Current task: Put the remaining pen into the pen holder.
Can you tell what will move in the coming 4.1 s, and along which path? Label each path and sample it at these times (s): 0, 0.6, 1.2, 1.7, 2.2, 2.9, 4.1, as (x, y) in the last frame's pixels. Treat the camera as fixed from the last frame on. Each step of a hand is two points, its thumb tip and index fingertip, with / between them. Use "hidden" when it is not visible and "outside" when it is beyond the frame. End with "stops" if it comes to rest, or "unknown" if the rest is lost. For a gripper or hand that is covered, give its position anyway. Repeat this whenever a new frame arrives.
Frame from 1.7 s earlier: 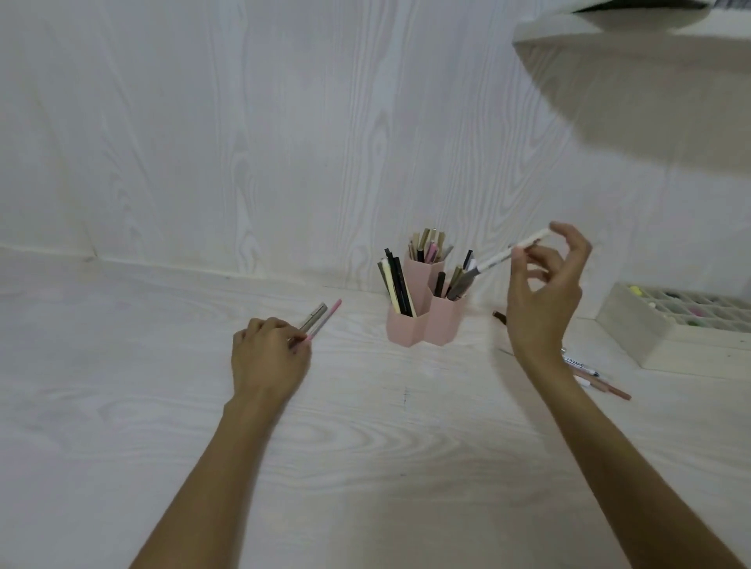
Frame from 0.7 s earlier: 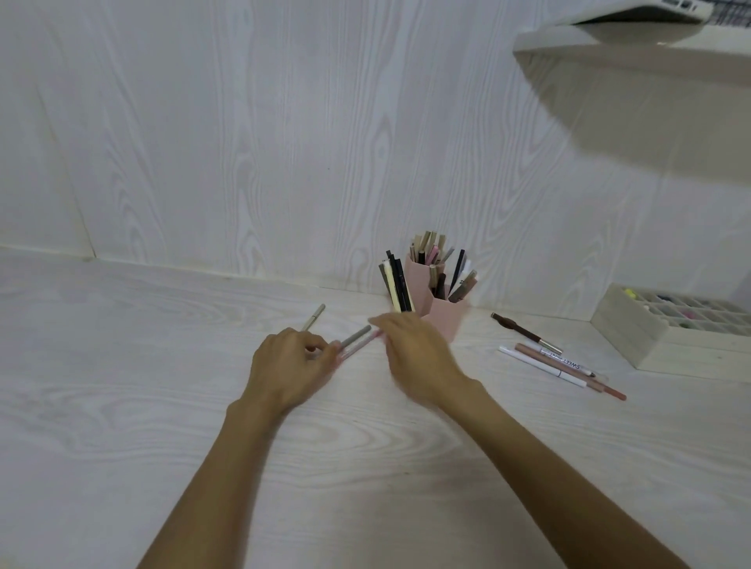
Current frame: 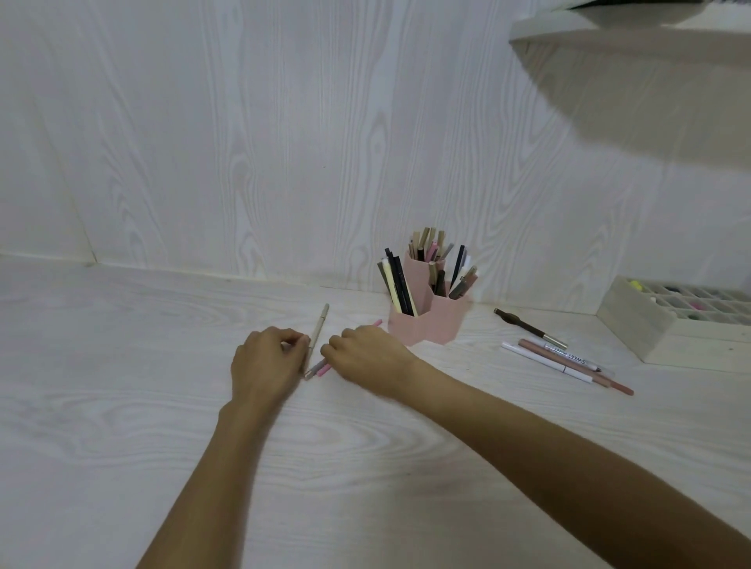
bright pink pen: (350, 348) (390, 300) (426, 242) (428, 247) (428, 247) hidden hidden
gray pen: (319, 366) (345, 381) (345, 381) (350, 395) (470, 361) (474, 361) (568, 231)
beige pen: (316, 336) (322, 329) (321, 326) (318, 323) (307, 315) (450, 237) hidden
left hand: (299, 337)/(309, 348) (325, 344)/(314, 335) (316, 342)/(307, 348) (304, 323)/(298, 327) (286, 308)/(266, 294) (454, 213)/(446, 198) (355, 342)/(358, 329)
right hand: (344, 350)/(336, 354) (389, 297)/(375, 276) (436, 228)/(434, 237) (370, 378)/(345, 356) (467, 363)/(465, 360) (471, 359)/(468, 358) (556, 237)/(625, 192)

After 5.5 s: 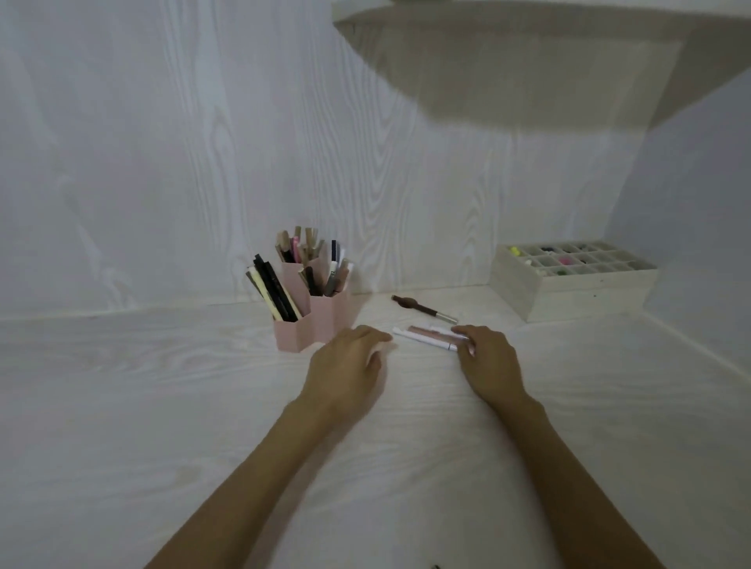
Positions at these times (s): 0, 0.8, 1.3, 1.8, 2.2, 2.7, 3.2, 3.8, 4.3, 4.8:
slim white pen: (425, 339) (392, 373) (280, 221) (278, 219) (291, 288) (285, 292) stops
dusty pink pen: (440, 337) (411, 362) (410, 363) (411, 359) (411, 359) (404, 361) (385, 209) (299, 252) hidden hidden
dark rose pen: (453, 354) (453, 354) (453, 354) (453, 354) (453, 354) (453, 354) (453, 354) (453, 354) (453, 354) (410, 360)
left hand: (375, 346)/(394, 330) (381, 363)/(381, 357) (295, 230)/(246, 152) (290, 225)/(249, 166) (300, 307)/(286, 263) (263, 311)/(239, 271) (230, 360)/(221, 332) (227, 358)/(223, 336) (226, 362)/(228, 340) (290, 361)/(296, 357)
right hand: (461, 342)/(455, 328) (398, 356)/(403, 354) (406, 360)/(406, 358) (404, 358)/(406, 357) (404, 358)/(407, 358) (400, 360)/(399, 354) (386, 204)/(412, 147) (296, 236)/(287, 238) (349, 235)/(325, 234) (401, 357)/(388, 343)

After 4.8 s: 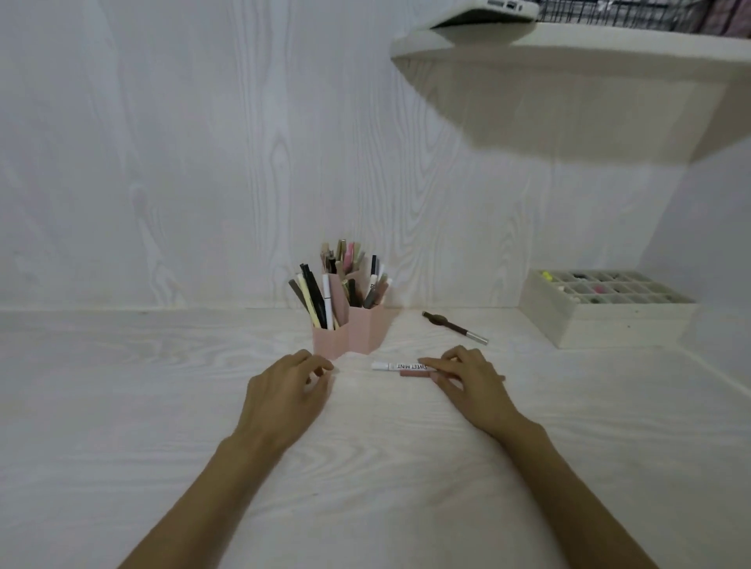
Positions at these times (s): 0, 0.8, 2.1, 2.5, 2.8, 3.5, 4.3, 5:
white paint marker: (404, 367) (375, 358) (332, 309) stops
dark rose pen: (448, 375) (424, 385) (430, 375) (466, 328) (426, 227) (356, 255) hidden hidden
dark brown pen with silver end: (455, 327) (455, 327) (455, 327) (455, 327) (455, 327) (455, 327) (438, 344) (370, 251)
left hand: (329, 367)/(333, 364) (383, 368)/(374, 351) (340, 300)/(325, 317) (283, 359)/(285, 387) (280, 361)/(274, 395) (280, 364)/(265, 396) (280, 362)/(271, 398) (305, 372)/(280, 353)
right hand: (432, 372)/(419, 358) (423, 387)/(418, 381) (428, 375)/(419, 370) (474, 316)/(509, 280) (428, 214)/(463, 174) (362, 228)/(356, 241) (447, 369)/(431, 334) (363, 217)/(375, 197)

